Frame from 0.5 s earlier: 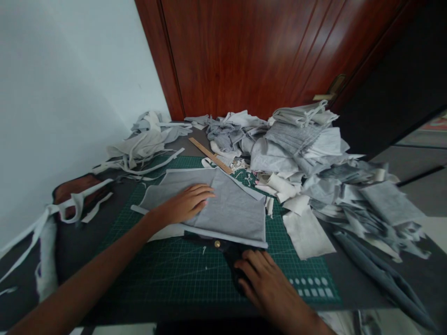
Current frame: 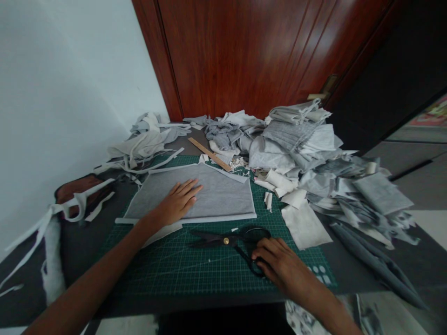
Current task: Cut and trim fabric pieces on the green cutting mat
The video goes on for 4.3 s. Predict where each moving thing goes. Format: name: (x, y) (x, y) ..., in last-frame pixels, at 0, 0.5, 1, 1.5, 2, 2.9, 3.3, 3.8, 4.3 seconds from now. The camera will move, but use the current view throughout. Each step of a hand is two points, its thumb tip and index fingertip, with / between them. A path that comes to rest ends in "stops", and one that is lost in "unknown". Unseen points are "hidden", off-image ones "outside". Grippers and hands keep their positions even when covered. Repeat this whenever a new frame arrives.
pink tailor's chalk: hidden hidden hidden hidden hidden (258, 158) (244, 148) (235, 151) (232, 166)
left hand: (195, 198)/(202, 188) (194, 200)/(201, 189) (205, 226)/(205, 220) (204, 211)/(199, 217) (205, 210)/(201, 218) (214, 187)/(214, 193) (216, 181)/(221, 189) (214, 163)/(225, 168) (221, 171)/(220, 175)
right hand: (260, 263)/(250, 262) (258, 267)/(251, 260) (261, 199)/(255, 195) (255, 181)/(257, 179) (254, 180)/(254, 182) (255, 162)/(256, 163) (243, 150)/(245, 149) (233, 152)/(236, 150) (225, 167)/(230, 169)

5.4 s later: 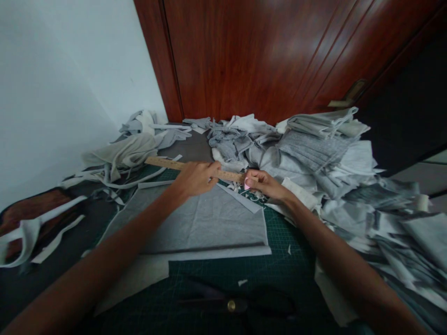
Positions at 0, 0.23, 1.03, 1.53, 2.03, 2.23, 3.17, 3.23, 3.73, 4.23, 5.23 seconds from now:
wooden ruler: (196, 169) (197, 194) (201, 207) (202, 207) (201, 211) (204, 213) (207, 211) stops
pink tailor's chalk: (248, 184) (258, 208) (252, 198) (253, 198) (247, 207) (248, 207) (252, 202) (252, 204) (247, 205) (238, 211) (200, 216)
left hand: (215, 178)/(220, 172) (216, 203)/(217, 198) (217, 215)/(219, 208) (220, 207)/(223, 206) (223, 215)/(229, 213) (224, 217)/(229, 213) (207, 214)/(213, 210) (208, 215)/(215, 211) (209, 218)/(217, 211) (210, 208)/(215, 212) (204, 208)/(202, 213)
right hand: (246, 182)/(248, 188) (257, 203)/(256, 210) (250, 195)/(250, 201) (251, 196)/(251, 201) (245, 207)/(246, 209) (246, 205)/(248, 209) (250, 200)/(251, 205) (249, 202)/(250, 205) (244, 208)/(246, 208) (235, 214)/(235, 215) (199, 219)/(203, 221)

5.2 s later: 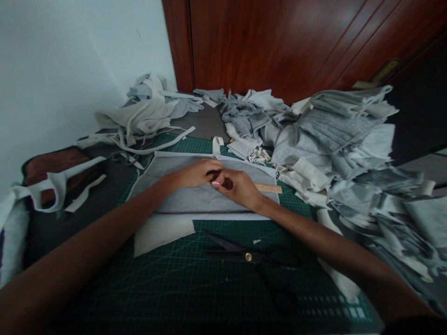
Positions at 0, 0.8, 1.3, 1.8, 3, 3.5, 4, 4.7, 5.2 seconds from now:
pink tailor's chalk: (216, 183) (222, 185) (244, 189) (272, 192) (245, 177) stops
left hand: (219, 177)/(216, 181) (225, 180)/(220, 184) (223, 179)/(226, 183) stops
right hand: (215, 185)/(218, 188) (222, 188)/(223, 189) (243, 190)/(246, 192) (269, 194)/(274, 196) (241, 178)/(246, 180) stops

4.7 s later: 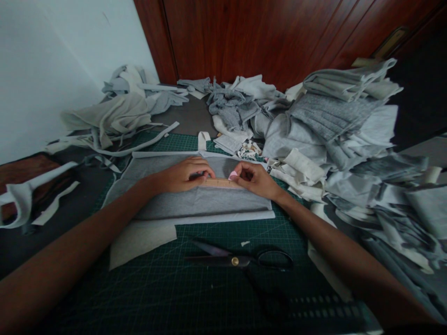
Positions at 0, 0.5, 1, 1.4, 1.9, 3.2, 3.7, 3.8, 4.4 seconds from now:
pink tailor's chalk: (233, 175) (233, 175) (233, 175) (233, 175) (233, 175) (233, 176) (233, 176) (233, 176) (178, 183)
left hand: (210, 177)/(214, 180) (208, 177)/(213, 180) (209, 178)/(213, 180) (208, 178)/(213, 180) (201, 172)/(204, 177) (177, 181)/(180, 179) (178, 183)/(181, 181) (178, 184)/(180, 182) (177, 182)/(176, 185)
right hand: (230, 179)/(234, 179) (229, 179)/(234, 180) (230, 180)/(234, 180) (230, 180)/(234, 180) (230, 179)/(233, 179) (229, 180)/(235, 180) (229, 180)/(235, 181) (229, 181)/(235, 181) (176, 186)/(182, 187)

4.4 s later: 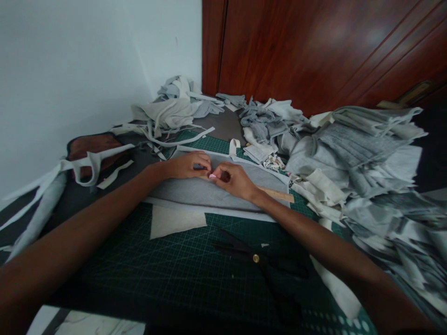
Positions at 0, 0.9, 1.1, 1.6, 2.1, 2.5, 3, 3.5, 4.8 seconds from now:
wooden ruler: (237, 183) (237, 184) (238, 184) (234, 184) (236, 184) (236, 184) (233, 183) (223, 180) (215, 178)
pink tailor's chalk: (213, 176) (211, 178) (212, 178) (243, 188) (258, 181) (269, 182) (276, 179) (262, 180) (244, 171)
right hand: (211, 178)/(215, 180) (209, 180)/(212, 182) (211, 181)/(214, 183) (239, 191)/(245, 193) (255, 183)/(259, 185) (266, 184)/(270, 186) (273, 181)/(276, 183) (258, 182)/(263, 184) (241, 172)/(247, 176)

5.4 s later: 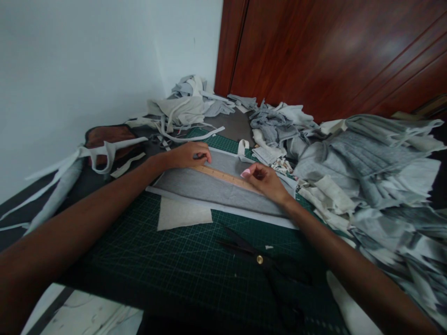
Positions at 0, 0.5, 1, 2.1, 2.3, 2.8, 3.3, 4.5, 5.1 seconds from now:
pink tailor's chalk: (246, 173) (201, 168) (192, 167) (237, 184) (240, 180) (249, 168) (179, 162) (183, 163) (213, 168)
left hand: (206, 160)/(207, 163) (207, 166)/(207, 162) (206, 163)/(208, 162) (207, 159)/(208, 164) (207, 159)/(209, 164) (244, 207)/(247, 189) (244, 208)/(242, 190) (242, 207)/(243, 188) (243, 206)/(244, 191)
right hand: (239, 174)/(245, 177) (199, 169)/(202, 172) (191, 168)/(194, 171) (235, 187)/(239, 189) (236, 182)/(243, 184) (245, 169)/(252, 173) (178, 162)/(184, 166) (183, 164)/(185, 167) (213, 171)/(216, 173)

